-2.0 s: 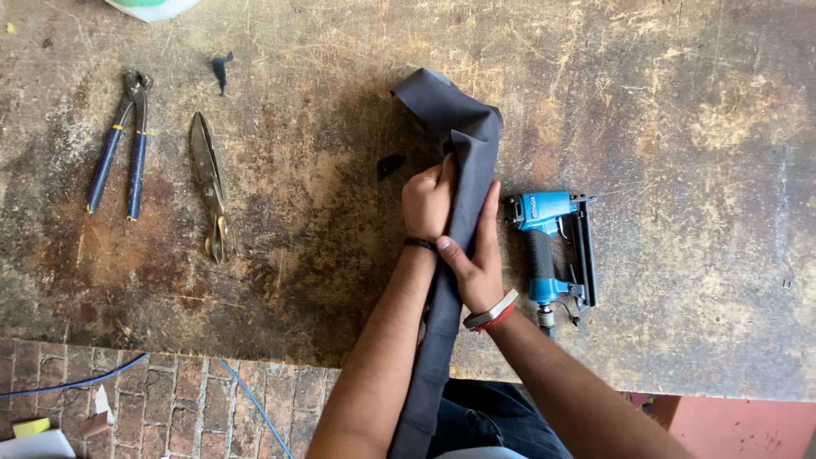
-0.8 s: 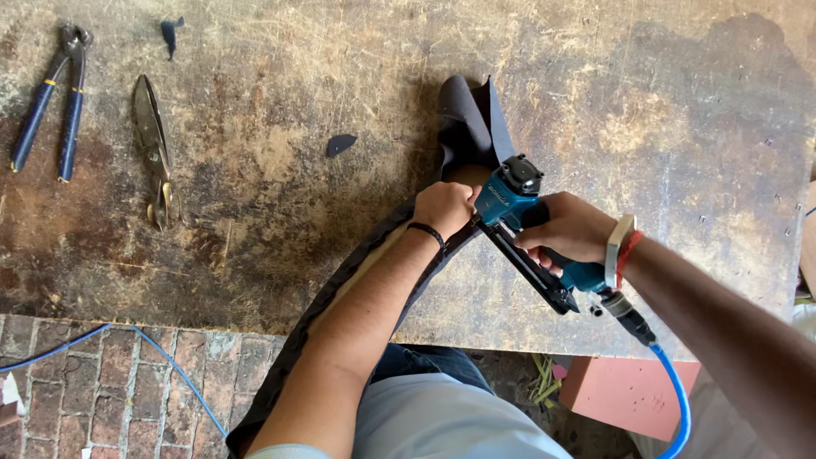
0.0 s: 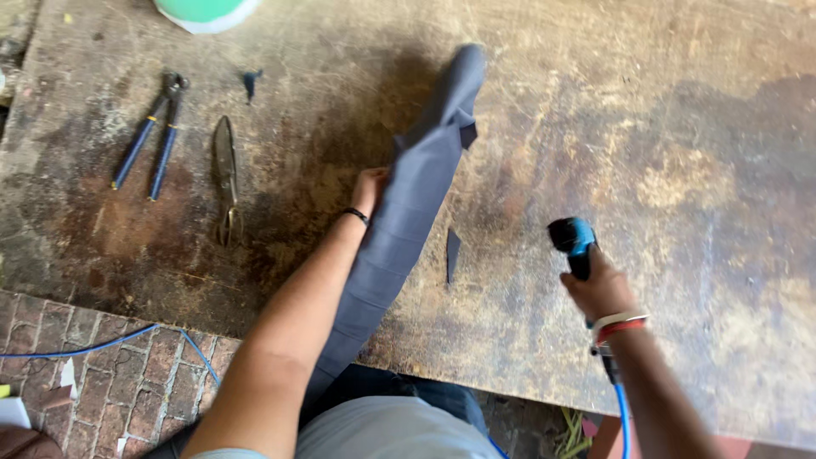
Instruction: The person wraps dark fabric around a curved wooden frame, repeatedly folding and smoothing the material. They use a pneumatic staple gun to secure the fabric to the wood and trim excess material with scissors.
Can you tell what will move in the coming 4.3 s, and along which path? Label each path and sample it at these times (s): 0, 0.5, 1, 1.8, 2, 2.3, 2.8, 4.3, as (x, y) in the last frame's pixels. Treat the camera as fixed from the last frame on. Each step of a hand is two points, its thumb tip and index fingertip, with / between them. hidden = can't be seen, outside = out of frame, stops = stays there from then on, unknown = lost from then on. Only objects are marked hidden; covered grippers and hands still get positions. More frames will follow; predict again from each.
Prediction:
curved wooden frame wrapped in dark fabric: (357, 312) (317, 322) (291, 336) (299, 335) (296, 339) (294, 337) (293, 337) (307, 334)
blue pneumatic staple gun: (580, 255) (559, 284) stops
left hand: (400, 159)/(398, 178) (357, 172)/(370, 192) (369, 171)/(376, 169) (377, 199)/(378, 186) (386, 210)/(388, 206) (375, 211)/(380, 206) (365, 210)/(372, 205) (366, 181)/(377, 180)
right hand: (565, 276)/(585, 260) (432, 238)/(448, 225) (446, 213)/(450, 203) (449, 229)/(478, 214) (448, 239)/(480, 214) (478, 243)/(504, 223) (432, 238)/(429, 229) (445, 233)/(441, 217)

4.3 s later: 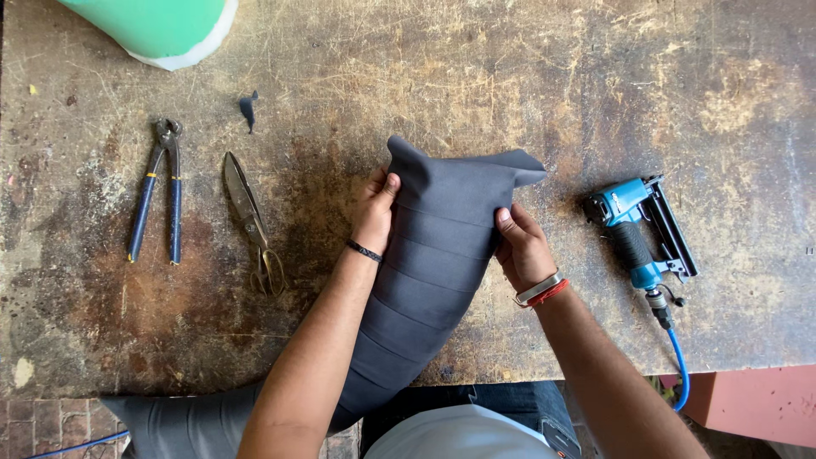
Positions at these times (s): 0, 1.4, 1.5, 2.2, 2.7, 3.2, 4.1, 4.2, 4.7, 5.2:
curved wooden frame wrapped in dark fabric: (376, 357) (441, 364) (440, 366) (452, 362) (448, 358) (453, 371) (484, 382) (485, 385) (466, 383) (378, 348)
blue pneumatic staple gun: (640, 232) (640, 232) (640, 232) (640, 232) (640, 232) (632, 216) (673, 224) (679, 225) (713, 211) (665, 223)
left hand: (395, 175)/(405, 171) (488, 214)/(490, 214) (483, 206)/(485, 205) (492, 205)/(485, 211) (498, 203)/(484, 209) (511, 199)/(495, 210) (567, 228)/(568, 231) (566, 228)/(569, 231) (545, 210)/(537, 216) (420, 190)/(424, 197)
right hand: (501, 209)/(487, 193) (475, 254)/(524, 199) (470, 250)/(511, 197) (490, 245)/(526, 205) (521, 265)/(543, 207) (604, 235)/(643, 194) (637, 240)/(667, 245) (637, 238)/(667, 245) (662, 228)/(682, 231) (605, 248)/(627, 212)

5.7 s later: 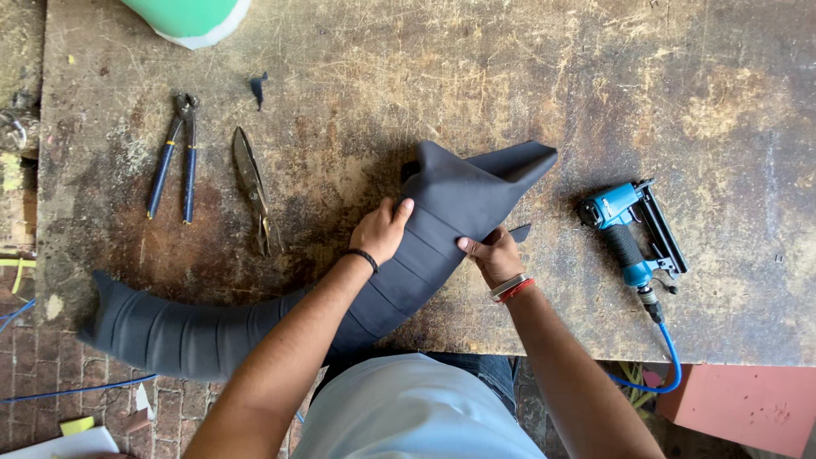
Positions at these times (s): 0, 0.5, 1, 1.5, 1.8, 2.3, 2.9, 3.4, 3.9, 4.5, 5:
curved wooden frame wrapped in dark fabric: (344, 321) (318, 339) (323, 318) (335, 315) (340, 308) (340, 311) (344, 309) (299, 258) (306, 253) (302, 260) (283, 279)
left hand: (408, 204)/(393, 210) (409, 220)/(417, 244) (439, 251)/(433, 239) (444, 298)/(463, 241) (457, 279)/(472, 247) (465, 261)/(473, 255) (446, 297)/(491, 278) (417, 248)/(447, 235) (451, 235)/(443, 225) (438, 238)/(430, 214) (415, 243)/(417, 206)
right hand: (458, 239)/(465, 213) (460, 232)/(472, 217) (472, 244)/(481, 245) (471, 280)/(486, 263) (481, 281)/(490, 272) (453, 289)/(473, 282) (468, 304)/(471, 285) (443, 246)/(451, 236) (445, 233)/(456, 221) (436, 236)/(436, 230) (573, 258)/(612, 246)

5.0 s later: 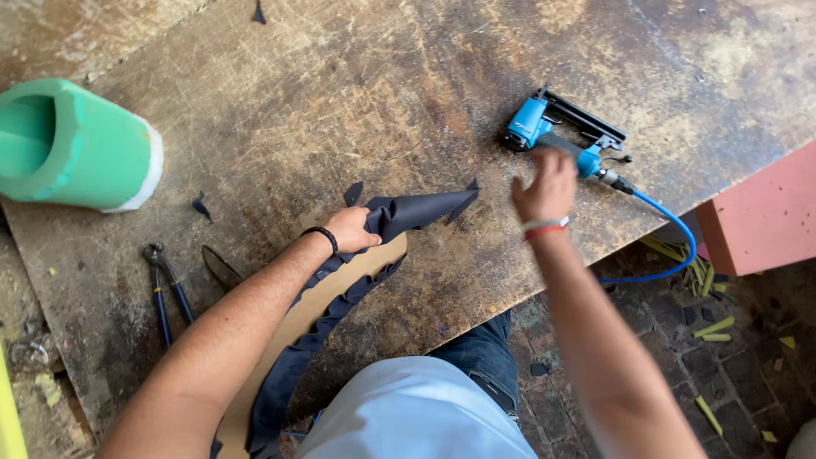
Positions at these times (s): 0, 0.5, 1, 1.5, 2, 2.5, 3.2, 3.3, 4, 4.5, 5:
curved wooden frame wrapped in dark fabric: (291, 334) (300, 361) (306, 381) (347, 384) (366, 373) (364, 388) (371, 363) (371, 357) (399, 284) (421, 295) (324, 280)
blue pneumatic staple gun: (561, 133) (515, 198) (414, 265) (510, 193) (501, 157) stops
left hand: (384, 242)/(371, 212) (376, 249)/(362, 219) (367, 244)/(362, 228) (385, 251)/(370, 236) (424, 257)/(400, 228) (431, 299)/(407, 281) (327, 446)/(351, 414) (339, 442)/(355, 406) (407, 292)/(397, 286) (417, 303)/(392, 309) (343, 277)/(300, 279)
right hand: (513, 173)/(534, 143) (501, 210)/(506, 204) (413, 276)/(421, 281) (505, 212)/(520, 189) (431, 234)/(412, 223) (401, 263)/(374, 239) (384, 222)/(369, 196) (386, 211)/(375, 185) (403, 223)/(379, 183) (423, 219)/(405, 179) (503, 126)/(518, 78)

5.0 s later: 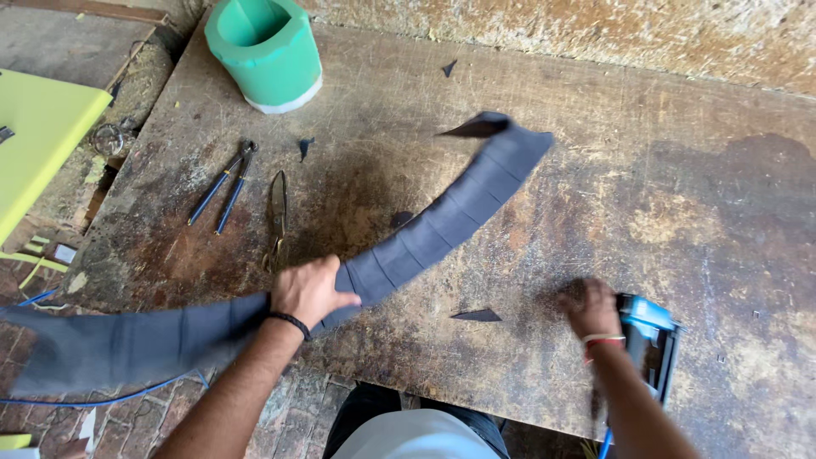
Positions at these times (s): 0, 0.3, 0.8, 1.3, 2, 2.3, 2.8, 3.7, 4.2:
curved wooden frame wrapped in dark fabric: (338, 287) (318, 269) (346, 270) (400, 278) stops
blue pneumatic staple gun: (648, 344) (648, 344) (648, 344) (647, 368) (700, 388) stops
large metal scissors: (278, 219) (278, 219) (278, 219) (278, 218) (430, 280) (520, 372) (603, 438) (549, 438) (562, 419)
left hand: (357, 299)/(328, 274) (344, 280)/(346, 278) (348, 308)/(350, 290) (300, 245)/(287, 229) (450, 271)/(439, 266) (528, 357)/(512, 362) (580, 393)/(560, 411) (598, 431)/(604, 428) (604, 436)/(613, 436)
right hand: (551, 292)/(587, 270) (627, 267)/(591, 261) (536, 254)/(542, 245) (645, 327)/(666, 337) (417, 358)/(424, 344) (464, 410)/(477, 399) (520, 443)/(502, 421) (490, 433)/(488, 445) (506, 432)/(506, 454)

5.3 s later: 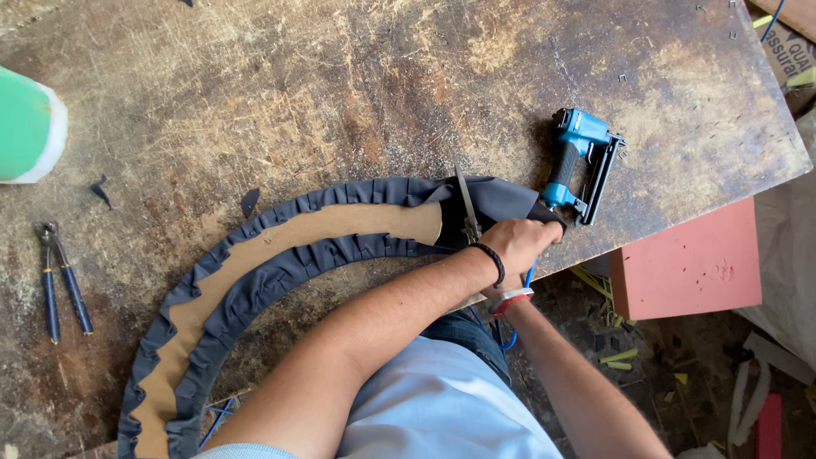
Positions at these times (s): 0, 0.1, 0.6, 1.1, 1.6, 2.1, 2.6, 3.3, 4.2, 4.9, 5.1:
curved wooden frame wrapped in dark fabric: (261, 249) (261, 249) (261, 249) (237, 257) (240, 260) (241, 262) (244, 262) (260, 269) (272, 259) (250, 260) (242, 264)
large metal scissors: (473, 229) (473, 226) (526, 229) (516, 230) (491, 212) (470, 211) (451, 237) (541, 316) (480, 287) (505, 141) (498, 141)
large dark fabric offcut: hidden hidden (390, 77) (310, 74) stops
triangular dark fabric scrap: hidden hidden hidden hidden hidden hidden (427, 253) (288, 229) stops
left hand: (541, 244)/(552, 235) (543, 248)/(554, 233) (349, 117)/(314, 102) (425, 205)/(430, 202) (431, 233)/(437, 226) (434, 248)/(444, 243) (418, 260)/(427, 256) (460, 283)/(459, 277) (472, 262)/(474, 253) (426, 214)/(381, 176) (425, 212)/(381, 172)
right hand: (474, 259)/(472, 252) (480, 265)/(478, 259) (522, 270)/(542, 272) (549, 256)/(561, 265) (530, 230)/(544, 232) (504, 199)/(526, 204) (488, 260)/(503, 256) (553, 356)/(577, 331) (481, 325)/(507, 314) (497, 179)/(511, 159) (466, 228)/(470, 183)

